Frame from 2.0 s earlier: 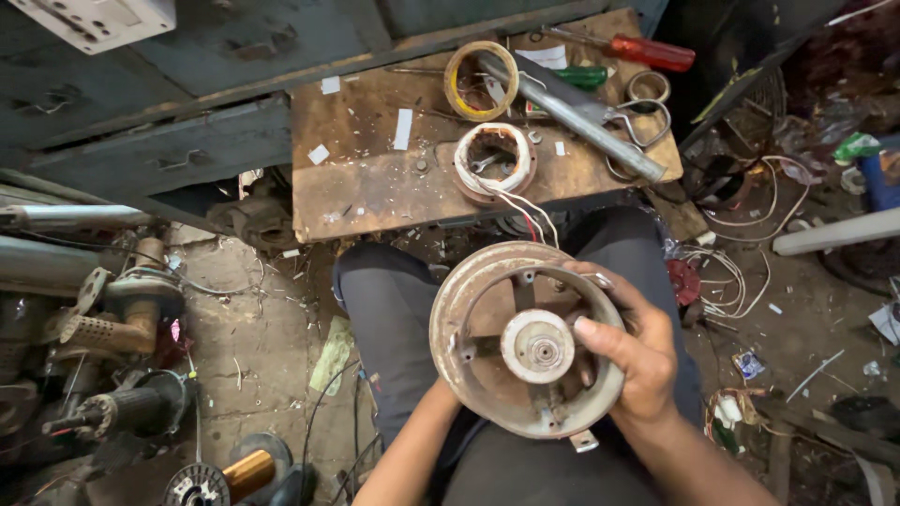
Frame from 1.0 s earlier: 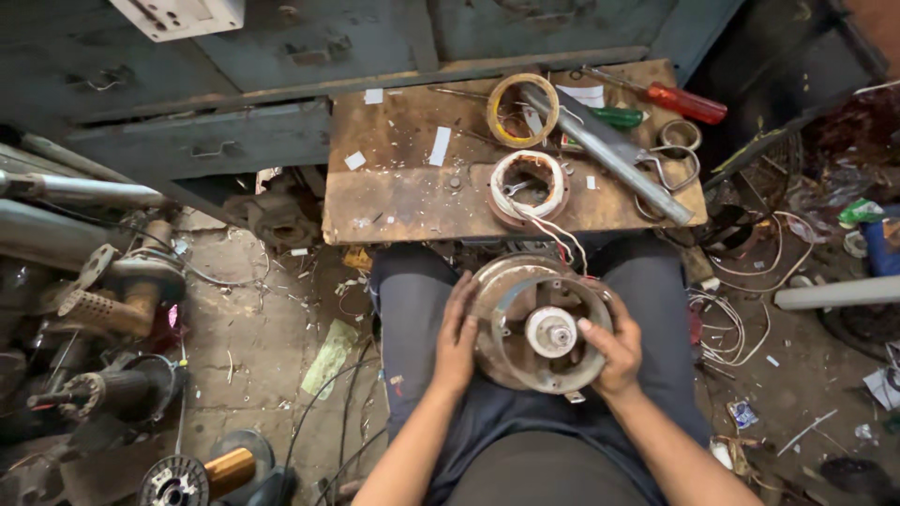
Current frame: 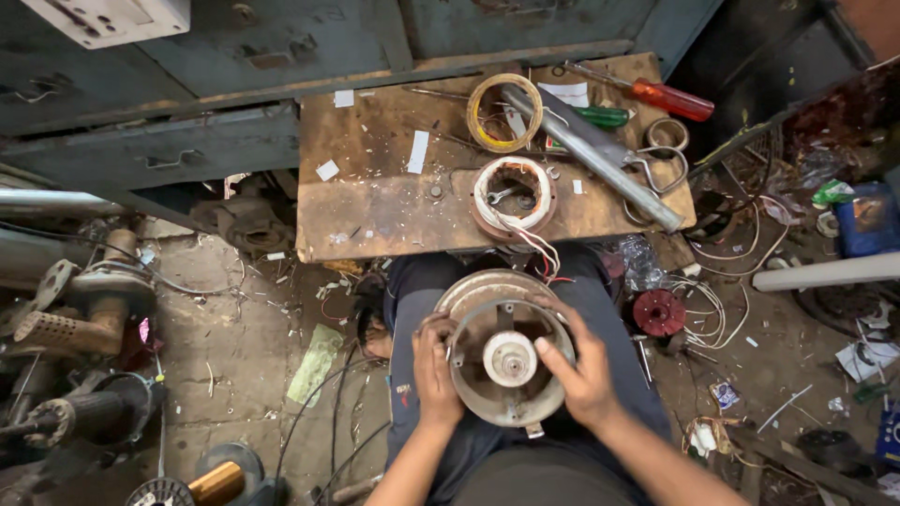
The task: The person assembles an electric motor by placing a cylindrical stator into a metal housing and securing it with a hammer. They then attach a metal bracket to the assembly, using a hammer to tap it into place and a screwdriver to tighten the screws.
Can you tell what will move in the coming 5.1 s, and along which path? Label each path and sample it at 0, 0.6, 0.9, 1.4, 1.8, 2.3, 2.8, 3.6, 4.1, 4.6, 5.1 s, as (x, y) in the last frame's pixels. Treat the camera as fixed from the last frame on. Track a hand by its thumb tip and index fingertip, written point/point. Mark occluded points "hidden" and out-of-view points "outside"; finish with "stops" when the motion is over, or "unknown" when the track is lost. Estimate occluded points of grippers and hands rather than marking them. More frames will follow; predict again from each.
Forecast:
round metal motor housing: (505, 350) (506, 344) (511, 342) (507, 337) (493, 336) (483, 347) (490, 337) (495, 340) (508, 343) stops
white-wrapped stator with lead wires: (513, 197) (513, 197) (504, 198) (660, 222) (587, 415) (498, 363) (511, 354) (519, 358) stops
left hand: (437, 345)/(456, 330) (443, 334)/(456, 320) (444, 333)/(459, 318) (439, 329)/(456, 315) (421, 331)/(427, 307) (535, 440)/(453, 341) (534, 406)/(484, 324) (531, 413)/(496, 323) (535, 412)/(498, 350) (540, 418)/(485, 336) (534, 418)/(495, 328)
right hand: (543, 343)/(540, 302) (554, 151)/(566, 134) (508, 184)/(547, 161) (642, 214)/(651, 166) (591, 354)/(572, 313) (517, 324)/(508, 289) (523, 322)/(514, 293) (540, 334)/(541, 287) (556, 421)/(568, 313) (555, 412)/(567, 316) (546, 412)/(559, 313)

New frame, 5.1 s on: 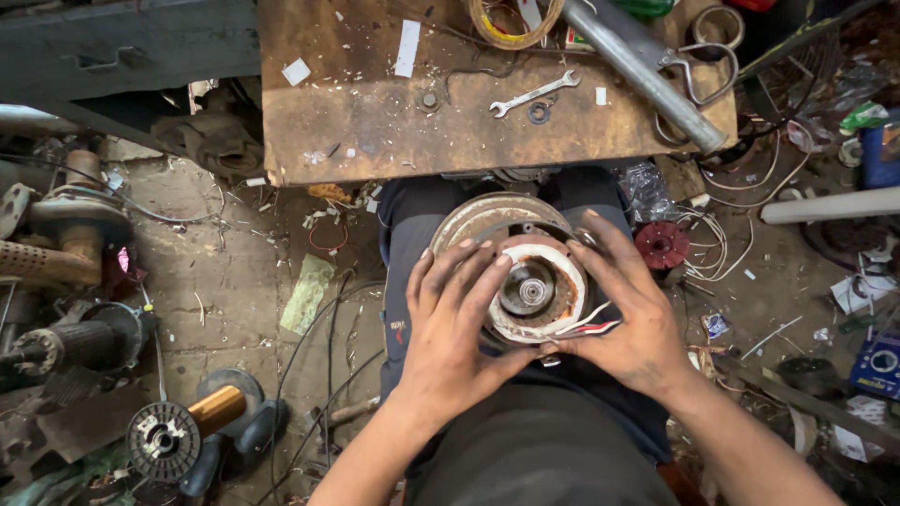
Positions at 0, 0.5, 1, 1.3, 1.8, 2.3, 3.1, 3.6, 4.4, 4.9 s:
round metal motor housing: (512, 273) (509, 267) (517, 270) (512, 268) (516, 275) (520, 279) (511, 265) (515, 267) (513, 261) (505, 251)
white-wrapped stator with lead wires: (533, 291) (534, 281) (535, 282) (531, 281) (539, 309) (557, 342) (542, 318) (541, 316) (531, 283) (524, 275)
left hand: (538, 352)/(504, 258) (529, 351)/(506, 250) (503, 344)/(490, 231) (511, 349)/(493, 234) (516, 365)/(506, 258) (511, 372)/(519, 316) (503, 340)/(511, 256) (504, 343)/(512, 258) (476, 271)/(468, 222) (467, 264)/(469, 218)
right hand: (550, 346)/(574, 243) (550, 339)/(575, 239) (562, 346)/(575, 232) (557, 345)/(566, 224) (568, 356)/(580, 259) (611, 366)/(603, 311) (594, 363)/(603, 295) (570, 375)/(588, 287) (590, 276)/(581, 257) (580, 271)/(558, 253)

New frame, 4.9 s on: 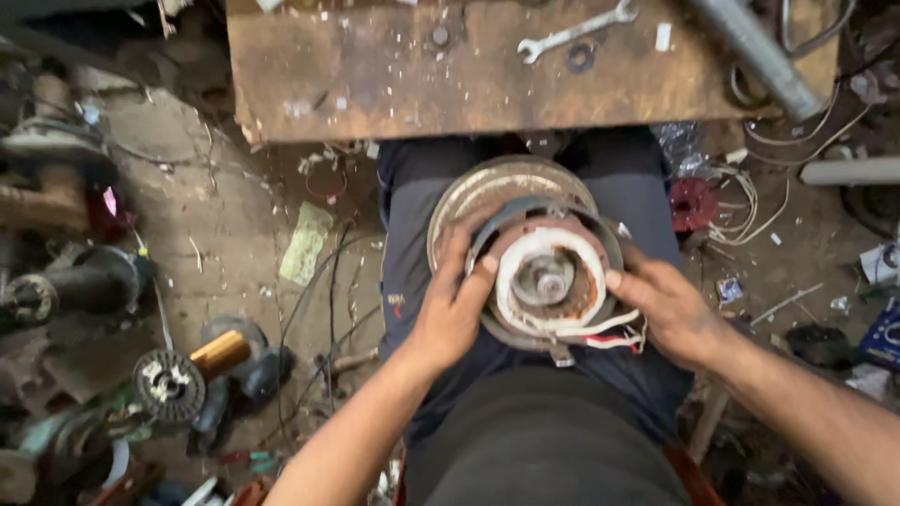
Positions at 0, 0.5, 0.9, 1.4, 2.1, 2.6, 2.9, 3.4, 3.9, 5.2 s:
round metal motor housing: (530, 249) (528, 249) (521, 262) (535, 276) (526, 271) (520, 251) (529, 252) (517, 253) (503, 245) (563, 280)
white-wrapped stator with lead wires: (550, 277) (538, 262) (535, 309) (555, 359) (544, 331) (533, 267) (541, 270) (517, 279) (520, 266) (568, 360)
left hand: (489, 265)/(493, 212) (495, 224)/(488, 173) (521, 253)/(505, 216) (550, 326)/(537, 254) (541, 280)/(528, 241) (493, 335)/(448, 219) (544, 367)/(468, 253) (535, 341)/(493, 263) (535, 322)/(488, 254) (566, 328)/(557, 257)
right hand: (612, 275)/(586, 248) (611, 219)/(587, 193) (562, 255)/(562, 208) (584, 322)/(568, 254) (565, 281)/(548, 238) (602, 327)/(602, 251) (564, 358)/(563, 265) (540, 336)/(552, 241) (538, 302)/(549, 249) (607, 333)/(633, 245)

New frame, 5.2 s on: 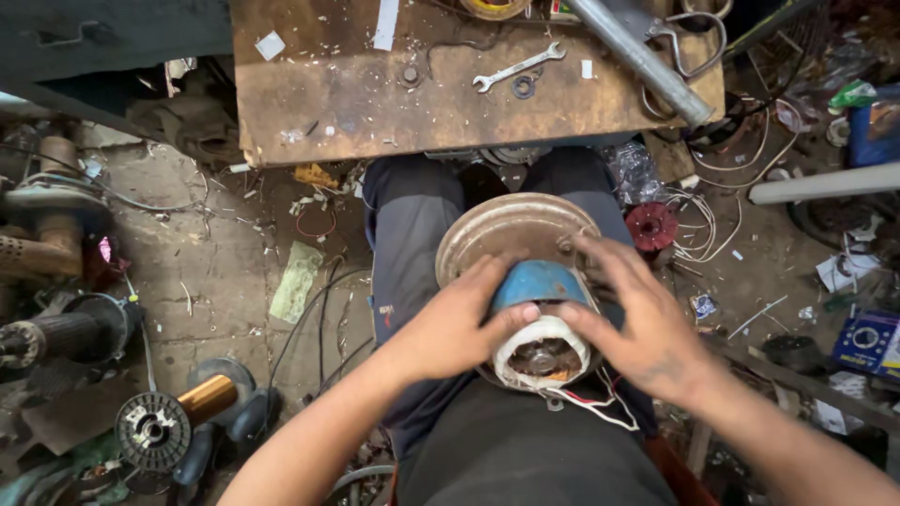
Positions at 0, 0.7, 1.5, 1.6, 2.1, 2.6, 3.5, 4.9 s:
round metal motor housing: (532, 278) (531, 282) (520, 263) (521, 265) (526, 247) (522, 258) (519, 250) (519, 250)
white-wrapped stator with lead wires: (541, 353) (549, 365) (536, 303) (534, 293) (532, 269) (527, 273) (533, 262) (533, 262)
hammer with steel pipe handle: (636, 56) (636, 56) (636, 56) (636, 56) (636, 56) (636, 56) outside (833, 363)
left hand: (530, 313)/(520, 253) (535, 334)/(533, 259) (524, 258)/(524, 222) (526, 246)/(531, 210) (525, 253)/(535, 202) (521, 248)/(524, 148) (583, 62)/(583, 57) (537, 169)/(564, 168)
right hand: (568, 316)/(586, 237) (560, 329)/(567, 265) (548, 259)/(554, 232) (552, 236)/(550, 226) (555, 201)/(544, 205) (581, 192)/(586, 174) (715, 96)/(750, 63) outside/(887, 373)

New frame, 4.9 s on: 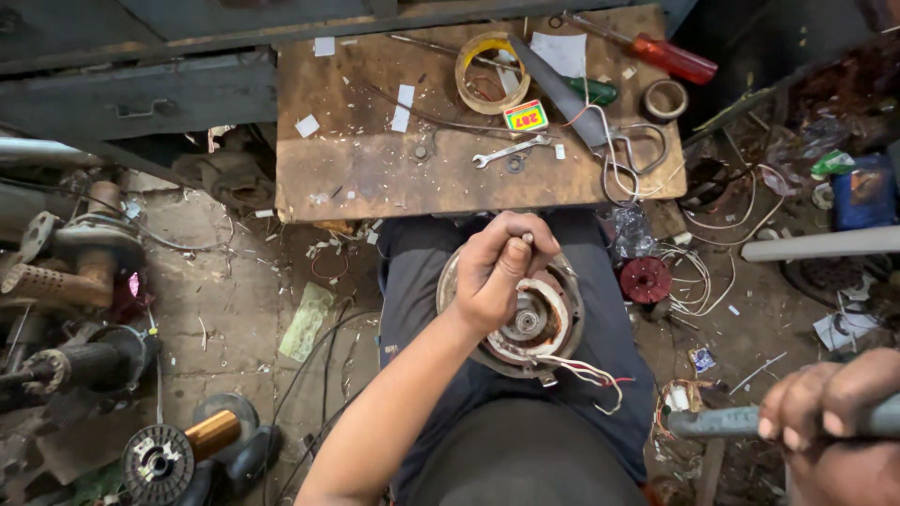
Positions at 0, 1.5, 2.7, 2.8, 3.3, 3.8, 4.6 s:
hammer with steel pipe handle: (795, 420) (794, 360) (806, 318) (839, 310) (860, 420) (808, 474) (684, 464)
thin metal punch: (526, 245) (533, 259) (557, 275) (542, 276) (586, 371) (580, 384) (576, 377)
left hand: (521, 243)/(545, 242) (531, 261)/(541, 258) (535, 275)/(548, 271) (524, 265)/(536, 268) (580, 381)/(595, 382) (571, 389)/(591, 386) (559, 384)/(585, 376)
right hand: (878, 413)/(848, 432) (753, 400)/(751, 388) (738, 405)/(757, 382) (769, 414)/(775, 404) (849, 486)/(821, 492) outside/(801, 473) outside/(718, 458)

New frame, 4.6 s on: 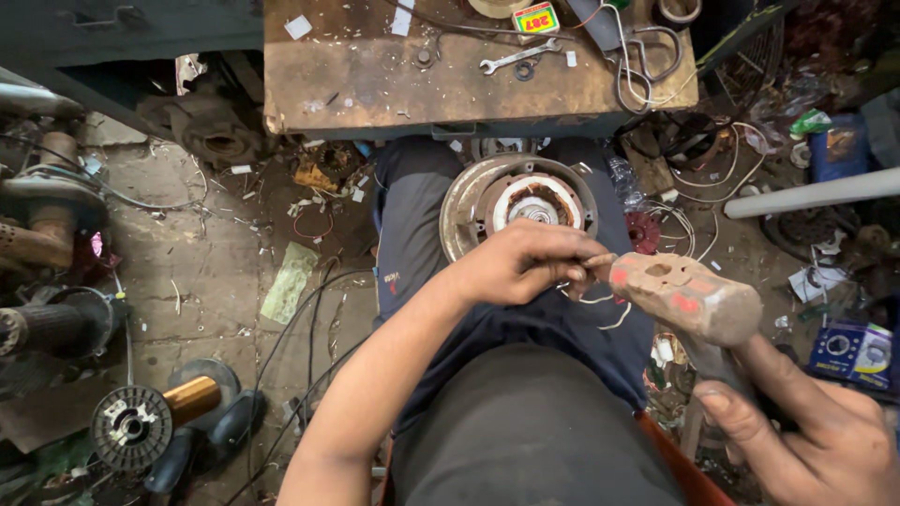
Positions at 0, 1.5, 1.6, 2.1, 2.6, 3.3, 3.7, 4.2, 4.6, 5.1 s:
hammer with steel pipe handle: (703, 337) (686, 325) (806, 375) (719, 350) (781, 317) (744, 285) (701, 274) (622, 243) (605, 231) (692, 210)
thin metal punch: (596, 261) (587, 268) (596, 261) (572, 230) (469, 165) (511, 191) (525, 188) (526, 202) (526, 215) (527, 213)
left hand: (578, 272)/(606, 259) (571, 272)/(602, 261) (565, 271)/(603, 264) (560, 250)/(585, 234) (486, 177)/(498, 160) (502, 204)/(515, 174) (505, 205)/(520, 176) (513, 217)/(530, 194) (517, 220)/(535, 198) (510, 218)/(524, 206)
right hand: (708, 393)/(737, 329) (716, 391)/(709, 331) (716, 397)/(712, 336) (735, 418)/(740, 364) (784, 387)/(770, 338) (741, 350)/(735, 295) (700, 329)/(703, 265) (640, 312)/(656, 237) (652, 300)/(670, 223) (692, 295)/(696, 260)

